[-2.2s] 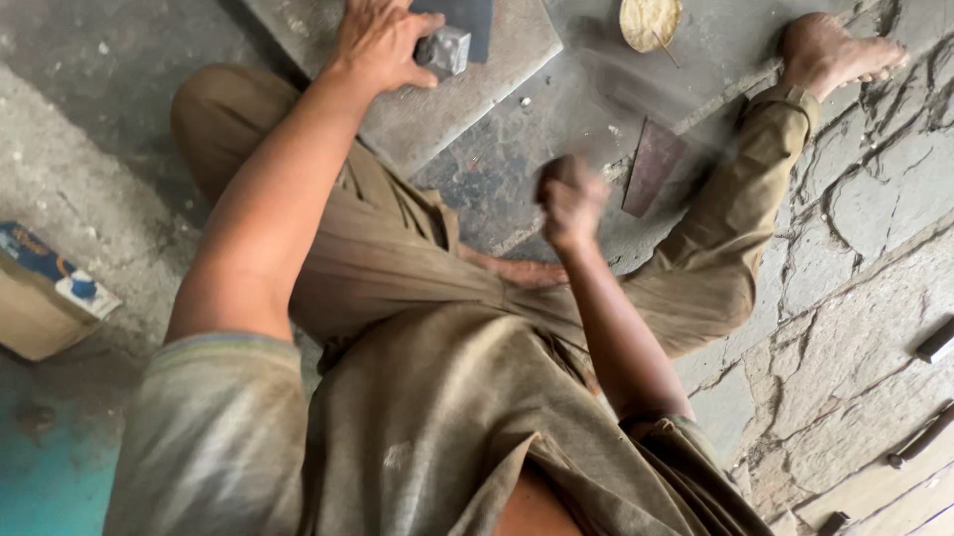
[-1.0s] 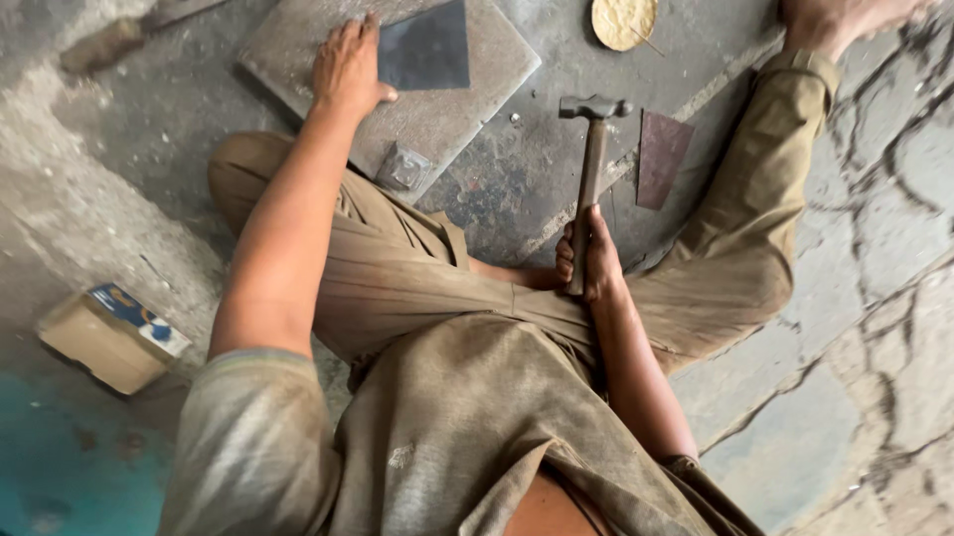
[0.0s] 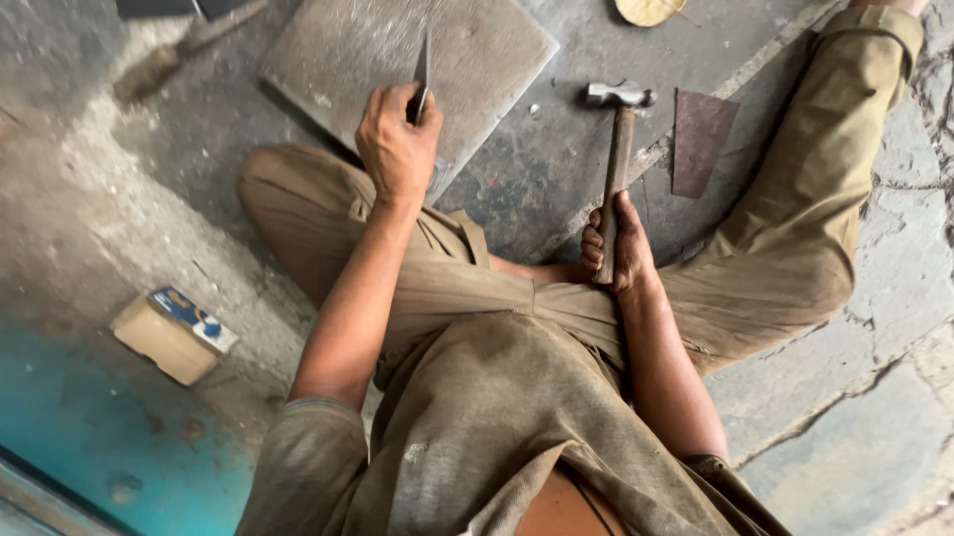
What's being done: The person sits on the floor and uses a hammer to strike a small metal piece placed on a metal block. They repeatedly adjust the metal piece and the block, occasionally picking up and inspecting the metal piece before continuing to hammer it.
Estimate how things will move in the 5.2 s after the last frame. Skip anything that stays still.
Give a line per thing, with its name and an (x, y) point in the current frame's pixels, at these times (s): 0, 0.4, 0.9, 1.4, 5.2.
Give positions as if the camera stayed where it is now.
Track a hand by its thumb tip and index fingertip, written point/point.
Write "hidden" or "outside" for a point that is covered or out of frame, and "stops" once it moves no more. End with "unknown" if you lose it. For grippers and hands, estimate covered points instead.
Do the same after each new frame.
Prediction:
ball-peen hammer with wooden handle: (619, 167) (621, 169) (617, 164) (622, 163) (516, 152)
dark blue-gray metal plate: (423, 71) (428, 67) (427, 71) (423, 48) hidden
left hand: (427, 98)/(417, 95) (440, 85)/(433, 84) (442, 79)/(429, 74) (430, 70)/(432, 56) unknown
right hand: (627, 194)/(597, 222) (634, 188)/(603, 218) (633, 189)/(605, 218) (631, 185)/(602, 192) (529, 182)/(542, 197)

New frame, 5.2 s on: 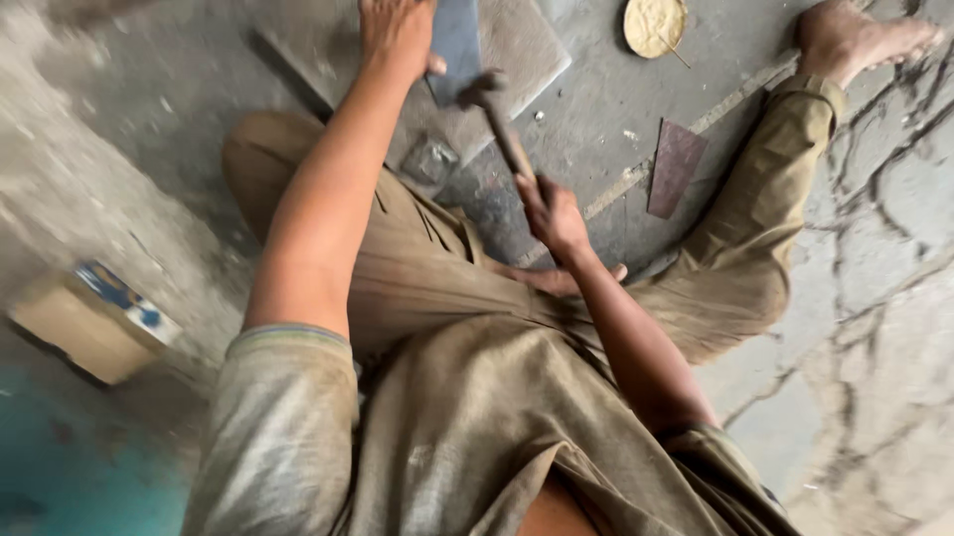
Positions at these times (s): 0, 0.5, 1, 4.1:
ball-peen hammer with wooden handle: (510, 149) (589, 223) (588, 218) (593, 188)
dark blue-gray metal plate: hidden (452, 51) (453, 45) (417, 20)
right hand: (521, 181)/(530, 198) (601, 225)/(574, 247) (602, 219)/(573, 242) (607, 194)/(574, 216)

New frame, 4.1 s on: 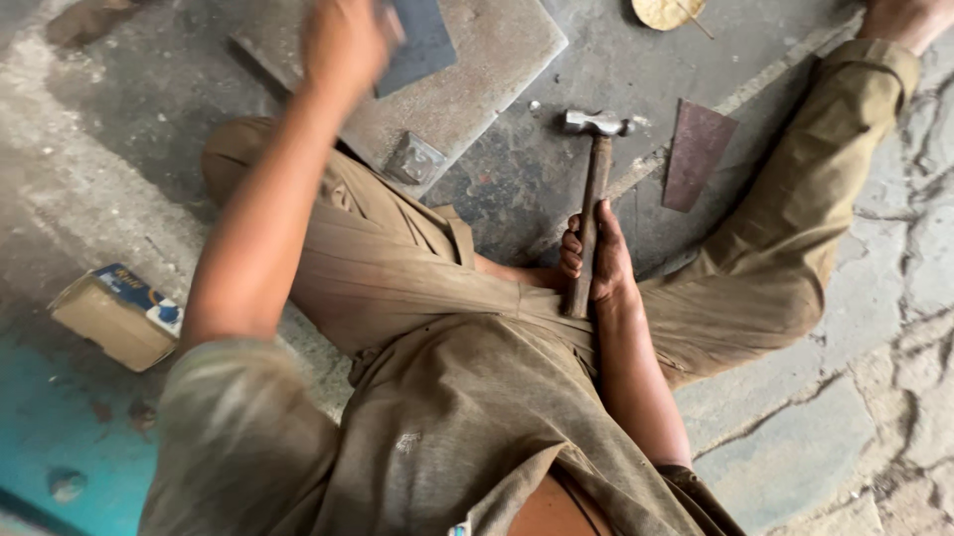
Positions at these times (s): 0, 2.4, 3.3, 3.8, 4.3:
ball-peen hammer with wooden handle: (595, 197) (536, 6) (583, 80) (609, 140) (613, 153)
small square metal block: (416, 159) outside (469, 55) (499, 172) (499, 172)
dark blue-gray metal plate: (410, 39) (434, 47) (433, 19) (431, 14) (411, 32)
left hand: (400, 64)/(384, 15) (450, 31)/outside (465, 89)/(454, 28) (446, 50)/outside outside
right hand: (609, 203)/(576, 225) (556, 52)/(554, 74) (574, 128)/(555, 128) (614, 175)/(587, 200) (617, 178)/(589, 200)

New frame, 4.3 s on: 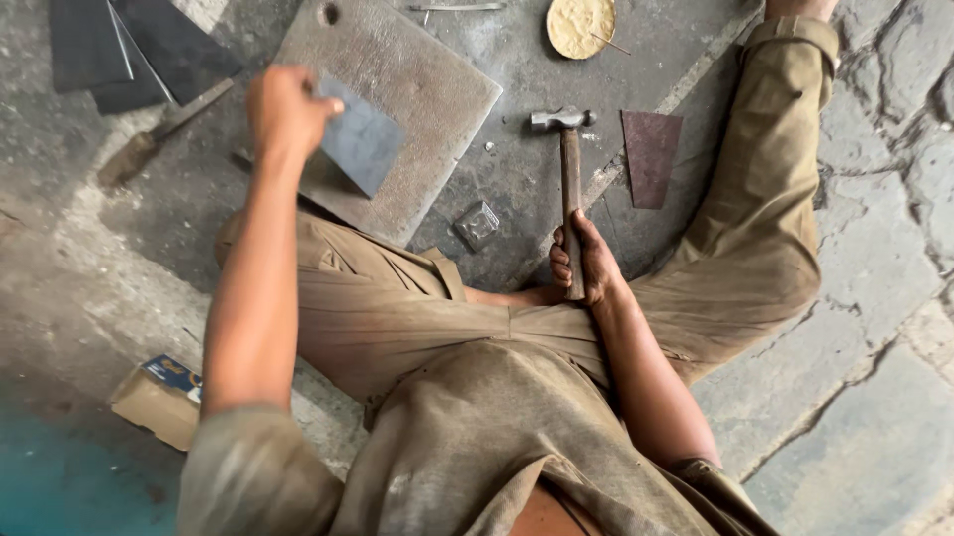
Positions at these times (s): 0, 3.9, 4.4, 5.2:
ball-peen hammer with wooden handle: (571, 188) (532, 54) (567, 110) (569, 209)
dark blue-gray metal plate: (356, 134) hidden hidden (294, 141)
right hand: (581, 210)/(560, 237) (458, 145)/(448, 133) (447, 171)/(435, 163) (586, 221)/(565, 251)

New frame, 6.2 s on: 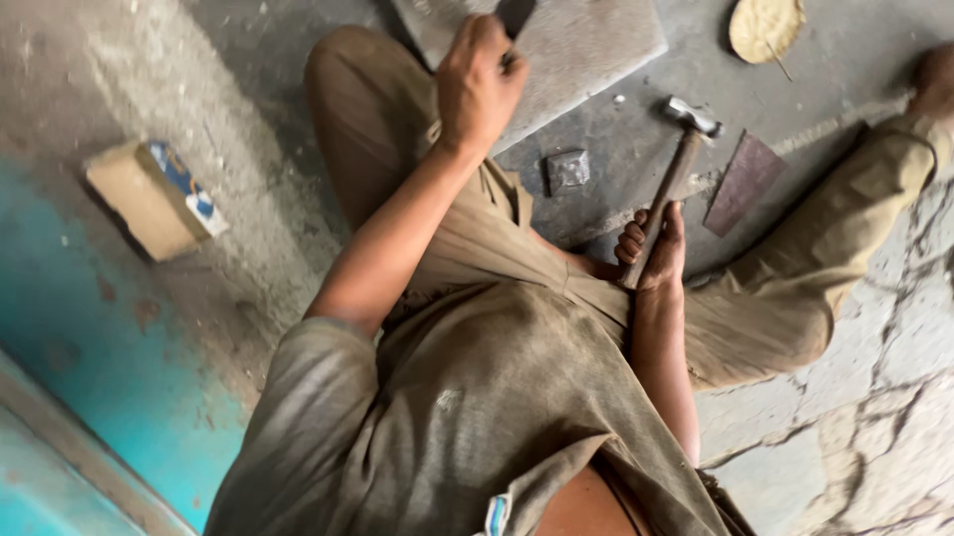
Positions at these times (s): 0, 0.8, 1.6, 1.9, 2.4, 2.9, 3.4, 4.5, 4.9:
ball-peen hammer with wooden handle: (671, 182) (679, 215) (674, 230) (674, 230) (674, 230) (686, 215) (669, 211) (686, 195) (687, 204)
rusty reddish-brown metal plate: (742, 182) (742, 182) (775, 234) (767, 199) (581, 54) (588, 45) (556, 37) (557, 46) (543, 59)
left hand: (501, 47)/(502, 47) outside (589, 25)/(592, 8) (581, 20)/(579, 3) outside (569, 86)/(546, 16) (527, 35)/(535, 37) (540, 88)/outside (531, 82)/outside
right hand: (681, 204)/(645, 222) (676, 231)/(649, 246) (723, 243)/(795, 257) (750, 206)/(754, 199) (644, 86)/(611, 61) (675, 238)/(689, 228) (653, 232)/(656, 225) (672, 213)/(650, 207) (675, 215)/(653, 210)

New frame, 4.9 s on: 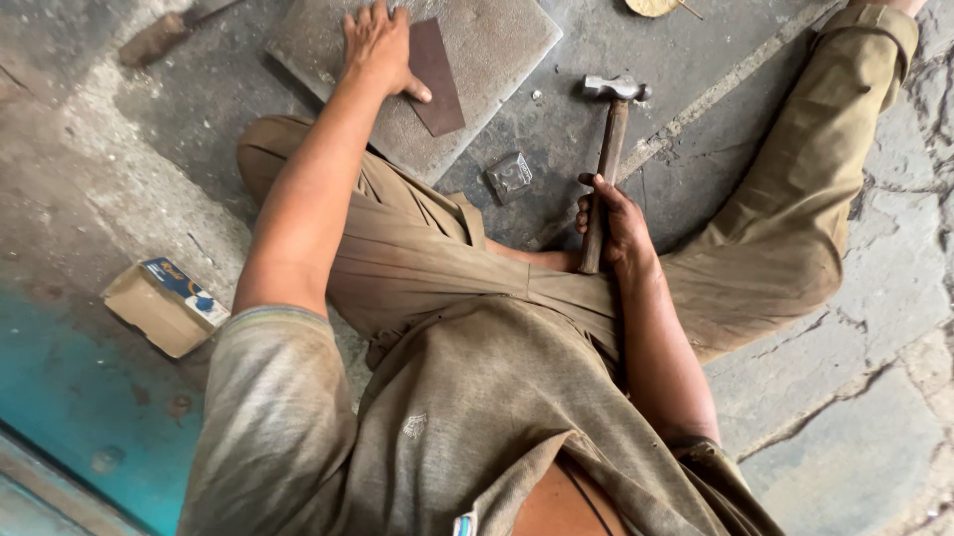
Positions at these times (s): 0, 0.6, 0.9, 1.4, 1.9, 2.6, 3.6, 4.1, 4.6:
ball-peen hammer with wooden handle: (608, 161) (612, 161) (616, 164) (615, 163) (616, 152) (611, 142) outside outside (572, 5)
small square metal block: (508, 176) (508, 176) (508, 176) (508, 176) (508, 176) (510, 169) (449, 67) (414, 8) (420, 30)
rusty reddish-brown metal plate: (428, 77) (443, 118) (439, 114) (429, 78) (407, 34) (403, 34) (427, 55) (438, 65) (438, 65)
left hand: (426, 101)/(397, 9) (441, 128)/(416, 68) (438, 169)/(477, 105) (452, 71)/(440, 77) (374, 0)/outside (518, 157)/(513, 147) unknown
right hand: (599, 176)/(581, 178) (602, 177)/(586, 179) (605, 179)/(589, 181) (603, 181)/(588, 181) (606, 169)/(586, 171) (620, 167)/(590, 170) (640, 25)/(615, 21) (588, 32)/(576, 52) (576, 68)/(571, 92)

